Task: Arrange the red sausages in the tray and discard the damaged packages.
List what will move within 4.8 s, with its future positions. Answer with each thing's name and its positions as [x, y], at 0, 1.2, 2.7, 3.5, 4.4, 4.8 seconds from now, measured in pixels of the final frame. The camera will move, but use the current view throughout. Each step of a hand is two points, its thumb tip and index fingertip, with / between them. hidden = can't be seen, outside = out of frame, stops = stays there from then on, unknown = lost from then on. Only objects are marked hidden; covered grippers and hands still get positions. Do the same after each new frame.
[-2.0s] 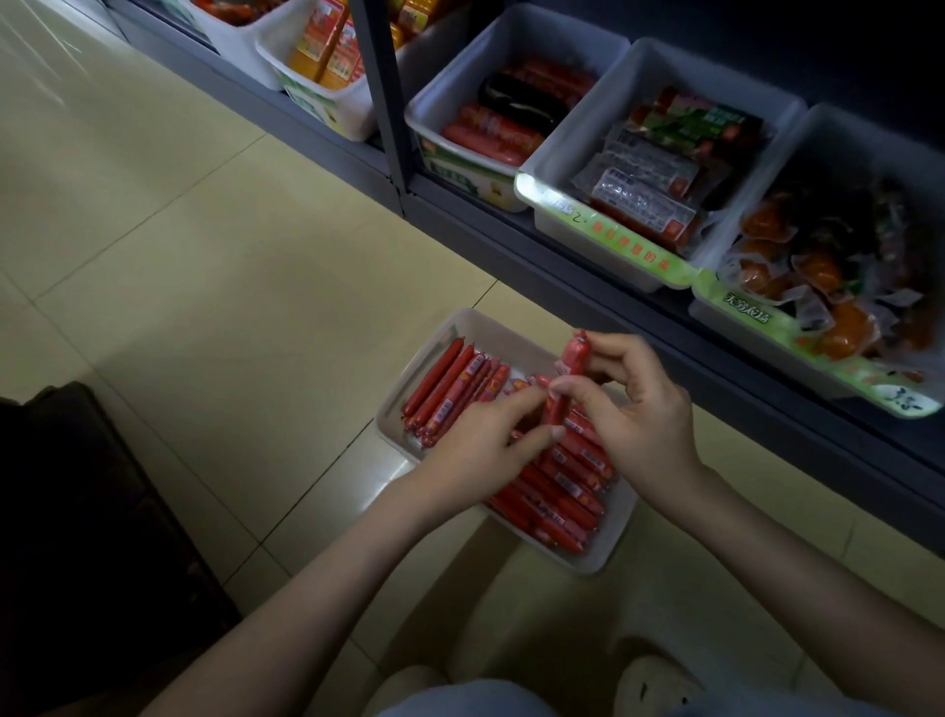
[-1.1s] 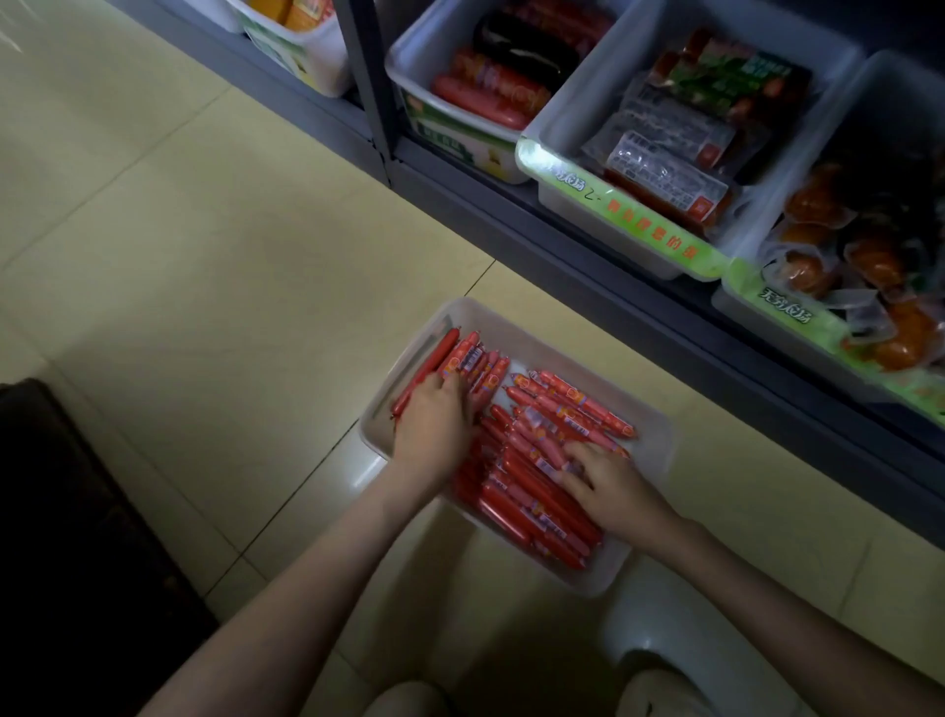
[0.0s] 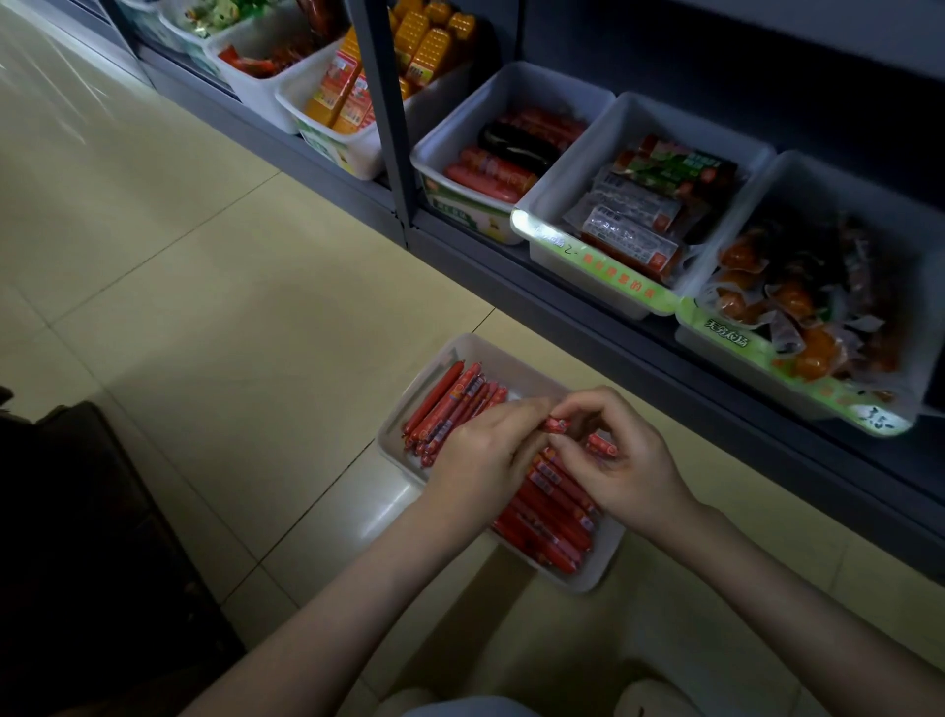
red wrapped sausage: [554, 426] [559, 400] [459, 381] [449, 401] stops
red wrapped sausage: hidden hidden [546, 415] [539, 404] [543, 390] [543, 417]
left hand: [550, 424]/[557, 399] [560, 431]/[552, 431] [501, 386]/[496, 372] [540, 407]/[536, 386] [545, 388]/[549, 396] [535, 393]/[557, 408]
right hand: [553, 434]/[550, 408] [561, 390]/[550, 357] [555, 432]/[549, 415] [538, 410]/[534, 380] [563, 392]/[579, 326] [532, 426]/[518, 393]

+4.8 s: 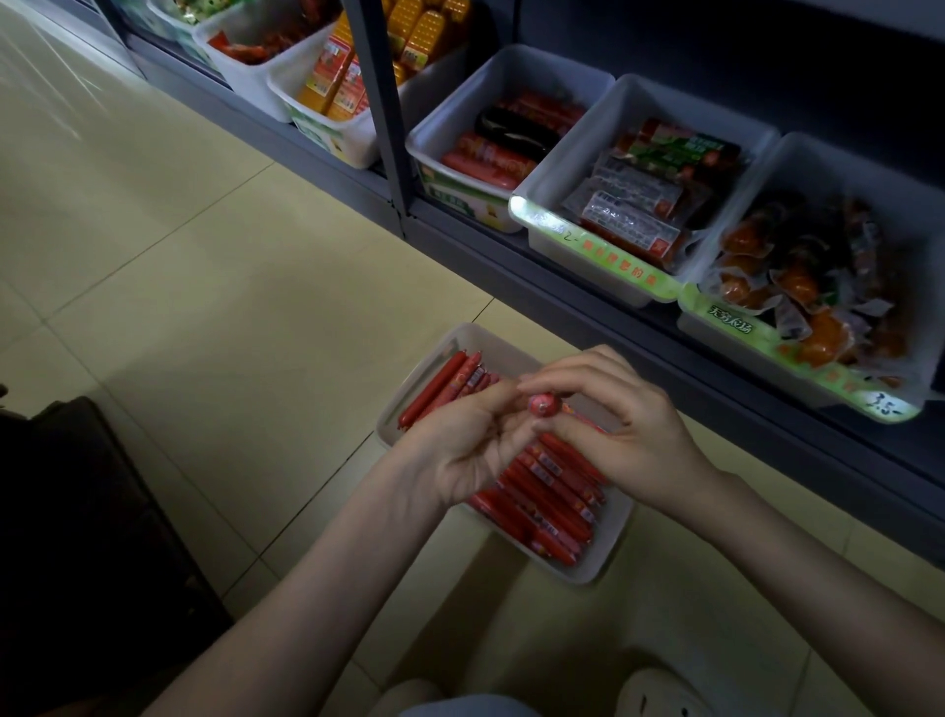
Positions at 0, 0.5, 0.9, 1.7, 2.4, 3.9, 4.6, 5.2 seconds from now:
red wrapped sausage: [543, 405] [562, 388] [464, 356] [457, 378] hidden hidden hidden hidden
red wrapped sausage: hidden hidden hidden [546, 428] [547, 410] [556, 375] [531, 369] [448, 372]
left hand: [535, 381]/[557, 396] [531, 455]/[550, 438] [438, 395]/[435, 392] [482, 407]/[471, 378] [552, 435]/[539, 429] [560, 407]/[564, 386] [533, 376]/[553, 352] [457, 385]/[441, 372]
right hand: [532, 415]/[517, 381] [579, 342]/[587, 324] [548, 450]/[545, 427] [557, 441]/[557, 437] [564, 394]/[550, 388] [559, 375]/[552, 350] [539, 383]/[540, 359] [543, 494]/[560, 484]

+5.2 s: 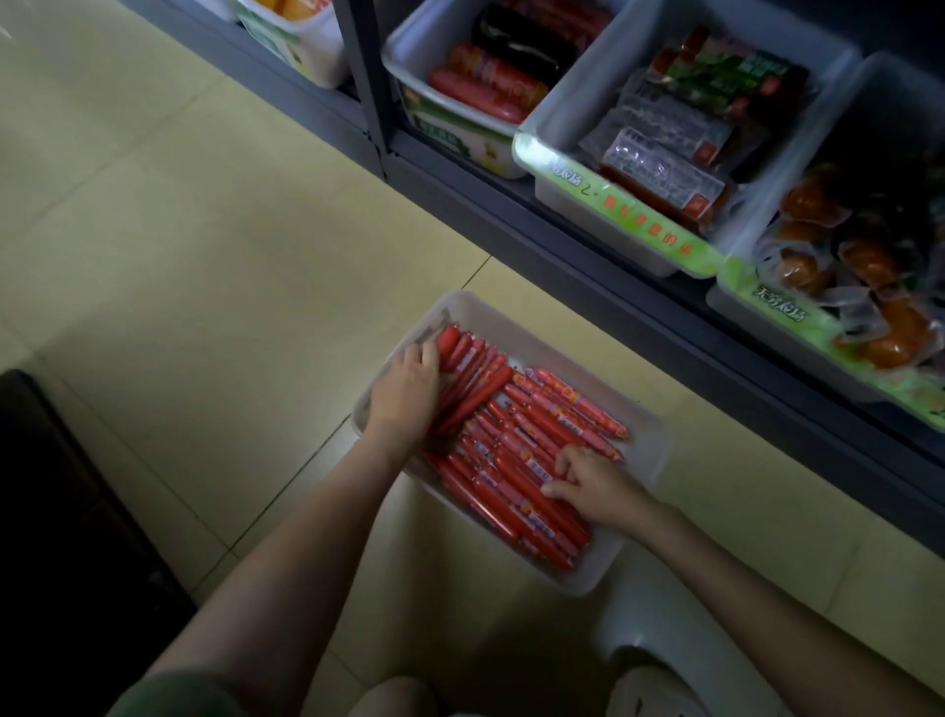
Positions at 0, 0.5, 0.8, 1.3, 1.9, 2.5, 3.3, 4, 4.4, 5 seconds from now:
red wrapped sausage: [436, 355] [421, 375] hidden hidden hidden hidden hidden hidden hidden hidden
red wrapped sausage: hidden [556, 437] [596, 456] [607, 535] [561, 498] [586, 444] [442, 343] [422, 374] hidden hidden
red wrapped sausage: hidden hidden hidden hidden hidden hidden hidden [515, 454] [530, 376] [504, 335]
left hand: [447, 366]/[428, 349] [546, 446]/[536, 409] [570, 430]/[560, 393] [591, 478]/[601, 469] [555, 438]/[591, 436] [605, 478]/[575, 459] [427, 370]/[421, 370] [494, 411]/[485, 420] [509, 340]/[517, 326] [420, 288]/[445, 287]
right hand: [541, 488]/[561, 478] [544, 447]/[552, 434] [559, 479]/[551, 444] [612, 502]/[555, 477] [574, 539]/[520, 474] [553, 414]/[568, 425] [571, 423]/[565, 391] [516, 480]/[521, 469] [533, 424]/[526, 353] [594, 405]/[583, 370]

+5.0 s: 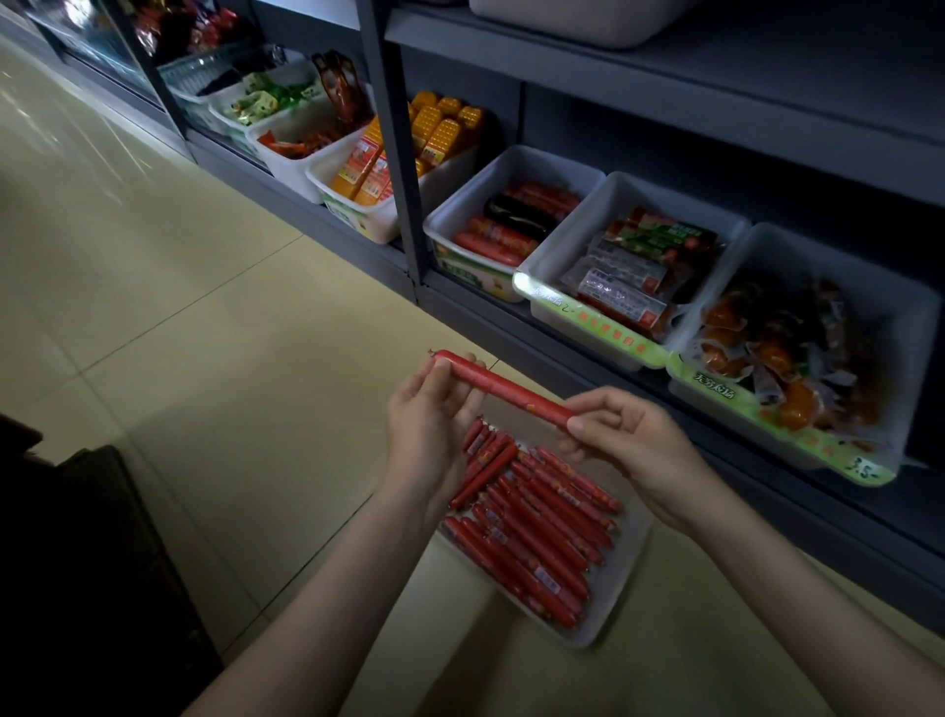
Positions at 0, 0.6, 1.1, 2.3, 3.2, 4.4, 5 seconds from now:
red wrapped sausage: [505, 390] [537, 404] [525, 410] [459, 426] hidden hidden hidden
red wrapped sausage: hidden hidden hidden hidden [538, 444] [566, 403] [558, 418]
left hand: [452, 362]/[467, 361] [519, 388]/[544, 395] [545, 400]/[562, 417] [456, 433]/[443, 421] [519, 466]/[519, 444] [559, 429]/[542, 411] [569, 431]/[570, 423]
right hand: [565, 433]/[558, 413] [546, 414]/[533, 381] [530, 423]/[508, 372] [578, 535]/[576, 508] [563, 440]/[566, 440] [584, 422]/[575, 387] [538, 431]/[549, 393]

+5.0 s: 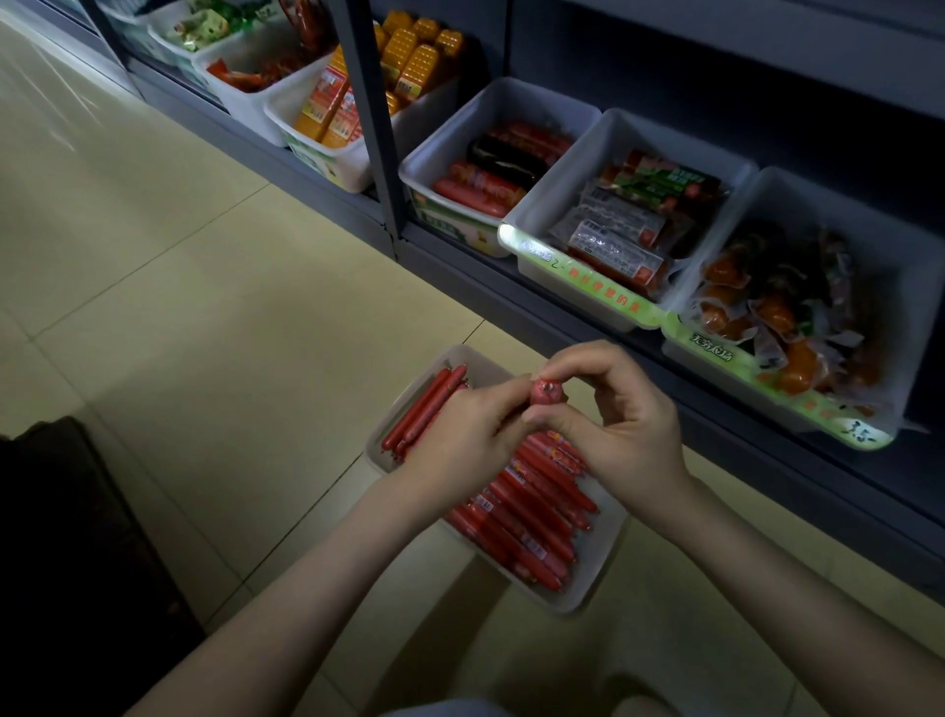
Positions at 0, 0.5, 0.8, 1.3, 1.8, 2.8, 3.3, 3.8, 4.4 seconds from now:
red wrapped sausage: [545, 393] [453, 388] [448, 390] [448, 390] [435, 405] hidden hidden hidden hidden
red wrapped sausage: hidden hidden hidden [548, 452] [549, 423] [601, 404] [586, 395] [521, 389] [574, 399]
left hand: [558, 404]/[559, 394] [441, 396]/[441, 386] [442, 406]/[439, 397] [469, 423]/[478, 382] [540, 431]/[545, 398] [584, 402]/[576, 380] [557, 399]/[573, 384] [509, 384]/[527, 380] [573, 419]/[579, 420]
right hand: [523, 406]/[536, 364] [546, 440]/[539, 403] [535, 493]/[551, 464] [542, 464]/[546, 460] [544, 437]/[542, 415] [610, 409]/[599, 377] [590, 408]/[601, 375] [539, 447]/[523, 410] [567, 402]/[562, 371]

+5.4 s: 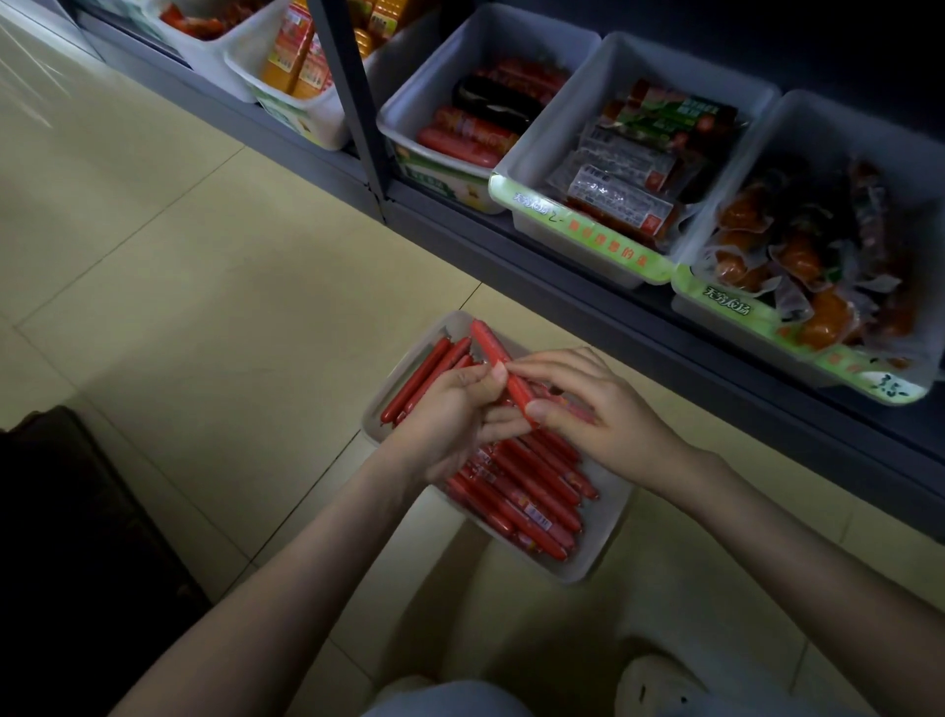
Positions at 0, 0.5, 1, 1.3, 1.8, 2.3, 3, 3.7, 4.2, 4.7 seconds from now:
red wrapped sausage: [508, 377] [442, 357] [474, 386] [472, 401] hidden hidden hidden hidden hidden hidden
red wrapped sausage: hidden hidden hidden hidden [547, 413] [553, 401] [559, 388] [561, 402] [548, 395] [448, 359]
left hand: [510, 369]/[537, 382] [447, 363]/[455, 372] [492, 411]/[471, 384] [476, 417]/[475, 403] [542, 435]/[544, 399] [553, 415]/[532, 415] [564, 420]/[581, 423] [531, 396]/[513, 358] [552, 429]/[552, 419] [426, 375]/[424, 371]
right hand: [527, 399]/[502, 360] [537, 401]/[528, 380] [538, 447]/[546, 430] [533, 469]/[549, 458] [541, 431]/[533, 418] [572, 375]/[578, 375] [559, 400]/[556, 329] [550, 414]/[537, 391] [536, 393]/[556, 372] [544, 474]/[551, 429]

